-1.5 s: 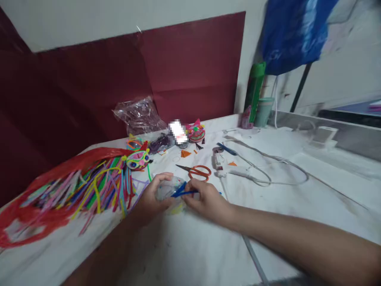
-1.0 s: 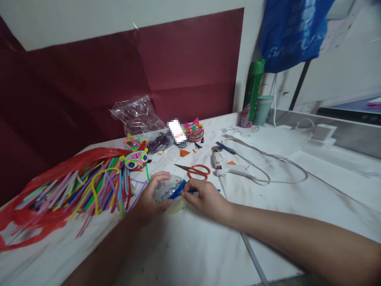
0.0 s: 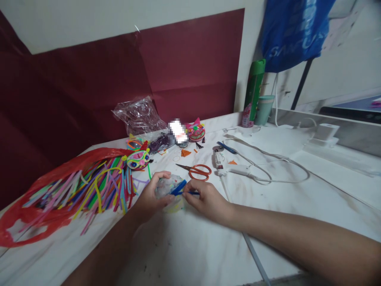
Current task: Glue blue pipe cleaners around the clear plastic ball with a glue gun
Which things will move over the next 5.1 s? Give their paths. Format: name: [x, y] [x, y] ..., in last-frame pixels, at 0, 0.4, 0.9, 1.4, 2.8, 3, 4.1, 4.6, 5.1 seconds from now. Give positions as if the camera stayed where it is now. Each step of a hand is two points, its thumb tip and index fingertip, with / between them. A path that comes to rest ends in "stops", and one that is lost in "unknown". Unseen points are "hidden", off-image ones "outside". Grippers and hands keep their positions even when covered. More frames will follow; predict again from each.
blue pipe cleaner: [180, 189] [180, 186] [178, 176] [176, 172] [178, 172] stops
white hot glue gun: [221, 164] [221, 164] [221, 164] [219, 163] [202, 190] stops
left hand: [174, 195]/[169, 178] [175, 194]/[170, 177] [166, 186]/[163, 175] [165, 182]/[163, 173] [169, 185]/[163, 175] stops
right hand: [186, 194]/[185, 197] [185, 187]/[186, 191] [204, 156]/[201, 157] [228, 166]/[228, 166] [209, 198]/[206, 202] [209, 200]/[207, 204] stops

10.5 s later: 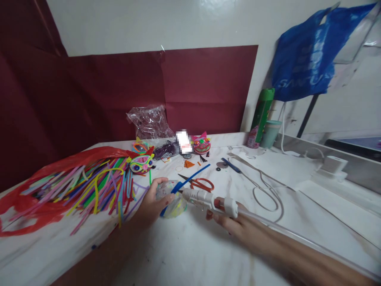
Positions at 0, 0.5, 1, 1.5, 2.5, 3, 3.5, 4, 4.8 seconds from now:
white hot glue gun: [210, 201] [210, 198] [210, 197] [211, 193] [211, 196] stops
right hand: [215, 215]/[210, 221] [216, 210]/[210, 215] [215, 210]/[209, 219] [215, 205]/[210, 217] [214, 208]/[209, 220] [214, 209]/[209, 220] [214, 210]/[209, 220] [214, 209]/[209, 220] [214, 213]/[208, 222]

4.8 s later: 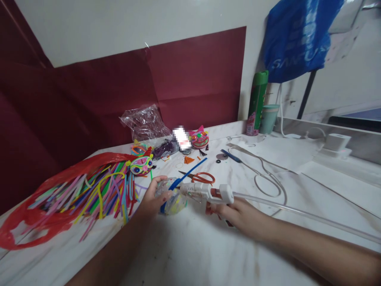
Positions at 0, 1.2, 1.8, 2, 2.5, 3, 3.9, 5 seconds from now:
blue pipe cleaner: [180, 180] [173, 176] [183, 188] [180, 191] [179, 192] [181, 192] [179, 193] [179, 195]
white hot glue gun: [206, 192] [226, 166] [224, 177] stops
left hand: [172, 191]/[166, 180] [167, 186]/[162, 178] [172, 198]/[167, 180] [173, 202]/[168, 181] stops
right hand: [213, 206]/[208, 216] [231, 176]/[230, 176] [218, 181]/[212, 179] [187, 198]/[183, 190] [186, 196]/[186, 200] [186, 195]/[187, 199] [186, 198]/[185, 199] [185, 200]/[185, 200]

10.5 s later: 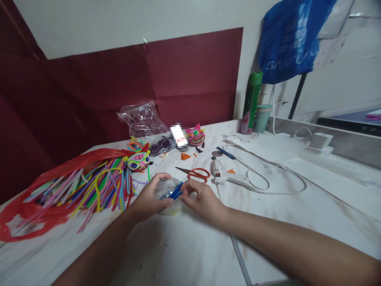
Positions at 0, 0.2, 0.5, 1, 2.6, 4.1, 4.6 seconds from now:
clear plastic ball: [168, 195] [168, 195] [165, 194] [163, 187] [166, 187] stops
blue pipe cleaner: [176, 191] [173, 191] [163, 185] [157, 178] [162, 180] [173, 184] [173, 184]
white hot glue gun: [218, 171] [218, 171] [218, 171] [218, 171] [200, 188] [205, 200] [204, 200]
left hand: [173, 200]/[170, 179] [169, 198]/[167, 178] [160, 193]/[162, 177] [158, 183]/[158, 172] [162, 187]/[160, 173] [169, 197]/[165, 176] [169, 197]/[165, 176]
right hand: [183, 197]/[181, 195] [185, 192]/[182, 192] [187, 193]/[183, 194] [191, 178]/[189, 179] [209, 199]/[199, 198] [209, 205]/[211, 208] [211, 204]/[211, 209]

